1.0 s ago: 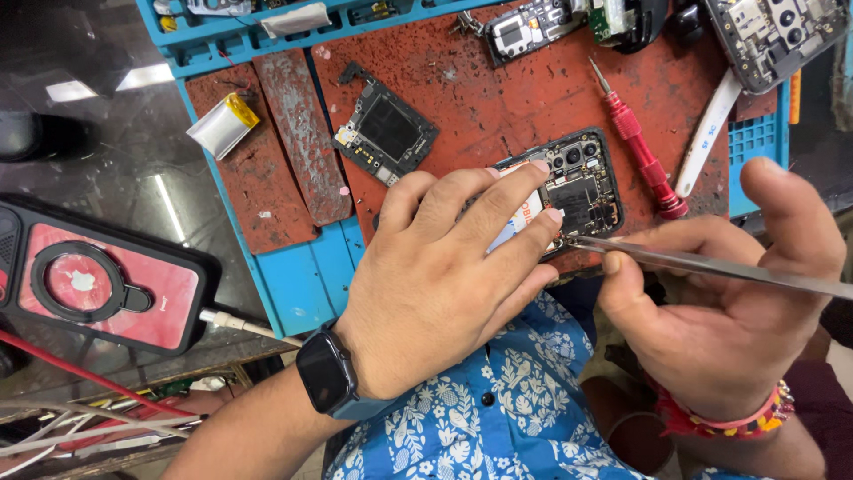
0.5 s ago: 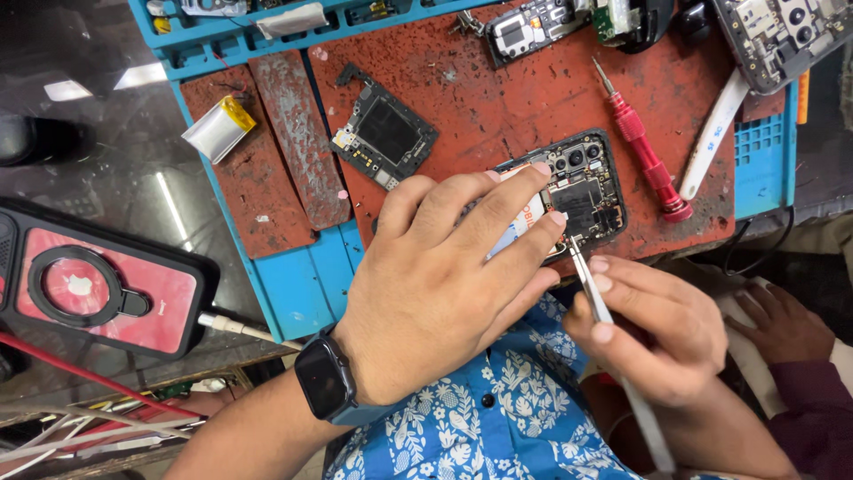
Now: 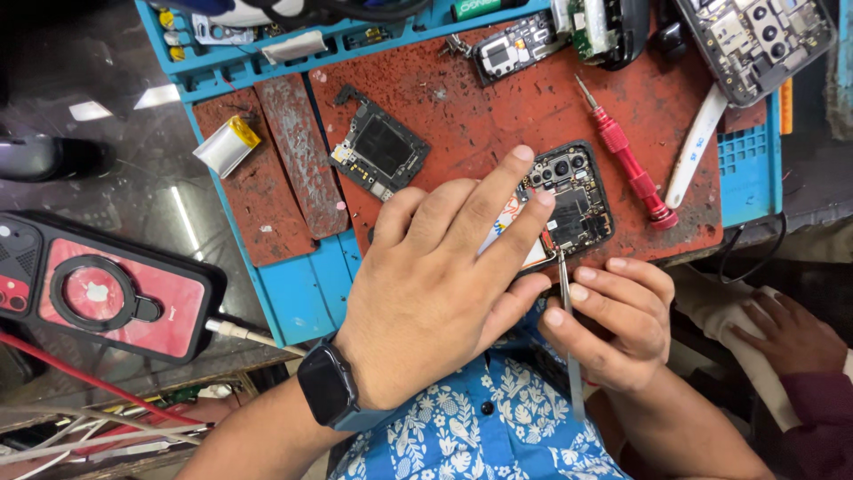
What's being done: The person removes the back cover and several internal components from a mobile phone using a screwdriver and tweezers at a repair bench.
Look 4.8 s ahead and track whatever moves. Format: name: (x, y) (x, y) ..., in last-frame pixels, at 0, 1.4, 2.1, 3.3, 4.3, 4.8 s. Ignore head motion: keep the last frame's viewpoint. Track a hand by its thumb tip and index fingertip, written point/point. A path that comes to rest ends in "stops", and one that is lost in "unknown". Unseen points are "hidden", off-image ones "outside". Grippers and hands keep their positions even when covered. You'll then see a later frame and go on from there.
metal tweezers: (570, 333) (567, 320) (681, 321) (707, 273) (766, 308) hidden
opened phone body with orange and white battery: (517, 223) (518, 227) (512, 232) (511, 229) (482, 246) (395, 240)
phone motherboard with camera lenses: (570, 200) (570, 200) (570, 200) (636, 168) (669, 171) (562, 245)
left hand: (538, 283)/(540, 199) (542, 286)/(530, 211) (542, 293)/(538, 213) (539, 290)/(538, 196) (509, 303)/(504, 187) (438, 295)/(402, 171)
right hand: (538, 307)/(553, 318) (539, 293)/(537, 312) (607, 275)/(650, 272) (680, 204)/(718, 180) (726, 210)/(770, 173) (595, 286)/(598, 295)

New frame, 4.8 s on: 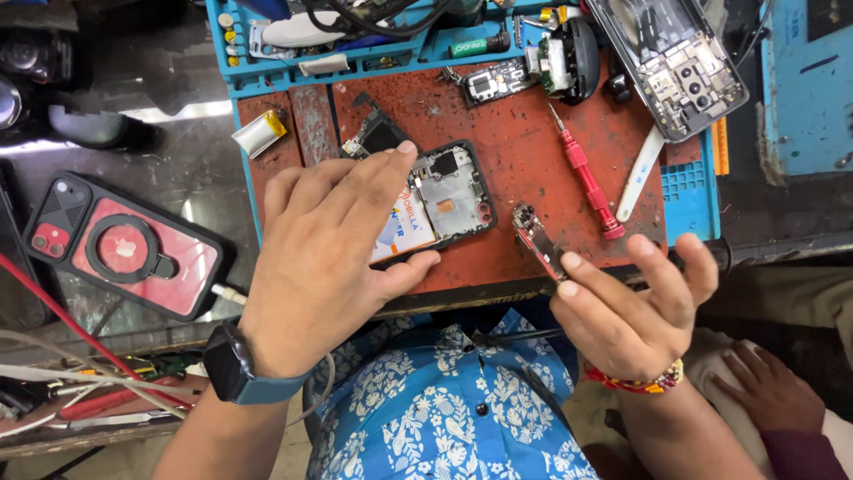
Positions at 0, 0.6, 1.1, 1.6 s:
phone motherboard with camera lenses: (540, 243) (520, 243) (525, 241) (526, 230)
left hand: (428, 263)/(409, 144) (501, 355)/(501, 307) (522, 348)/(519, 293) (512, 346)/(507, 301)
right hand: (564, 275)/(566, 281) (542, 279)/(538, 288) (547, 271)/(540, 278) (570, 324)/(565, 324)

